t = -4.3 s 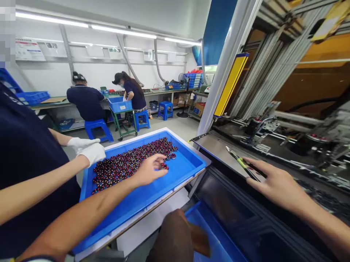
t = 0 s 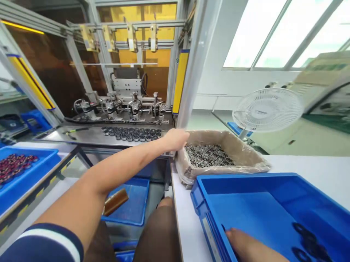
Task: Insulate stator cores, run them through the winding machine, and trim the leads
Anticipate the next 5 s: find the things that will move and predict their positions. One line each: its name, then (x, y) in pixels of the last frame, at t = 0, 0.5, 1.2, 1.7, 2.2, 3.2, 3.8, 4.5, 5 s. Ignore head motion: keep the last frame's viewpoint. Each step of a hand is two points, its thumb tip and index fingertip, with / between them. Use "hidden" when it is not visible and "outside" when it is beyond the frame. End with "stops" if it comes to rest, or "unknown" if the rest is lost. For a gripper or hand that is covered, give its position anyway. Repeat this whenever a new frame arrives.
silver stator core: hidden hidden hidden (157, 208) (179, 218) (178, 214) (175, 215) (173, 216) (158, 194)
black plastic insulator cap: hidden hidden hidden (201, 176) (183, 225) (183, 218) (180, 221) (180, 222) (157, 197)

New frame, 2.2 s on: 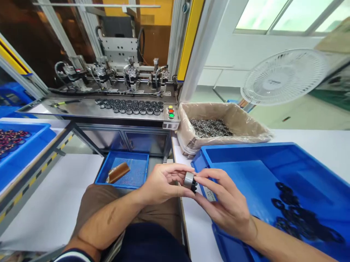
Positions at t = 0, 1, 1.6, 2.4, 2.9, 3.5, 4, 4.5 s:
silver stator core: (189, 180) (187, 177) (185, 177) (181, 179) (164, 162) (152, 162) (183, 180) (182, 180)
black plastic insulator cap: (194, 185) (193, 180) (190, 183) (189, 183) (163, 165) (148, 162) (178, 178) (177, 179)
black plastic insulator cap: hidden hidden hidden hidden hidden (236, 150) (191, 186) (188, 183)
left hand: (195, 199)/(193, 172) (196, 195)/(191, 169) (193, 196)/(190, 169) (192, 192)/(192, 172) (168, 167)/(170, 157) (159, 172)/(163, 152) (192, 200)/(189, 170) (192, 199)/(188, 171)
right hand: (197, 185)/(194, 178) (198, 180)/(193, 172) (199, 183)/(192, 177) (190, 188)/(188, 175) unknown

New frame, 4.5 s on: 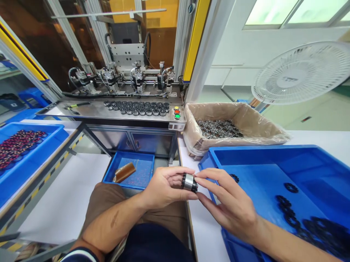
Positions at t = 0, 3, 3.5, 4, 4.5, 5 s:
silver stator core: hidden hidden hidden (157, 154) (188, 185) (184, 184)
black plastic insulator cap: hidden hidden hidden (225, 153) (194, 191) (189, 186)

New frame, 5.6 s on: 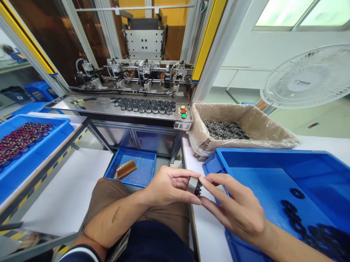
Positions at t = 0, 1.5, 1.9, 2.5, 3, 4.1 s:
silver stator core: (192, 185) (179, 171) (196, 186) (193, 186) (195, 189) (199, 189)
black plastic insulator cap: (199, 188) (175, 170) (191, 184) (189, 185) (190, 187) (193, 188)
black plastic insulator cap: hidden (199, 181) (202, 189) (199, 189) (201, 192) (203, 193)
left hand: (204, 207)/(202, 176) (188, 188)/(189, 163) (205, 212)/(203, 178) (202, 210)/(201, 179) (204, 214)/(203, 181) (199, 199)/(210, 181)
right hand: (206, 191)/(199, 180) (208, 186)/(202, 177) (208, 191)/(202, 182) (208, 193)/(200, 188) (207, 195)/(202, 187) (209, 186)/(203, 165)

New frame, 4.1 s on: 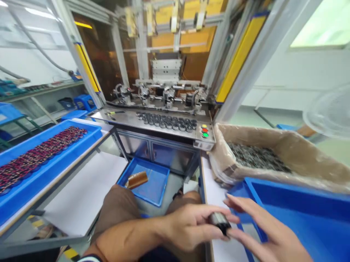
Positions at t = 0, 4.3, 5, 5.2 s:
green and black cutting pliers: (112, 114) (105, 102) (105, 78) (100, 62)
left hand: (221, 234)/(234, 214) (117, 143)/(118, 143) (126, 118)/(125, 121) unknown
right hand: (232, 220)/(225, 193) (114, 115)/(113, 111) (107, 93)/(107, 97) (102, 77)/(102, 80)

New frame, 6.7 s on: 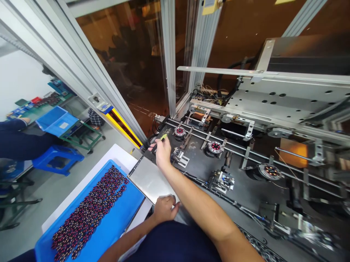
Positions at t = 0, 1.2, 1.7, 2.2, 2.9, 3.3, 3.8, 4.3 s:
green and black cutting pliers: (161, 140) (204, 159) (204, 159) (209, 193) (272, 198) (272, 195) outside outside
right hand: (157, 136)/(158, 135) (203, 152)/(200, 151) (204, 152)/(201, 151) (210, 195)/(208, 176) (270, 196)/(267, 191) (271, 194)/(268, 192) outside outside

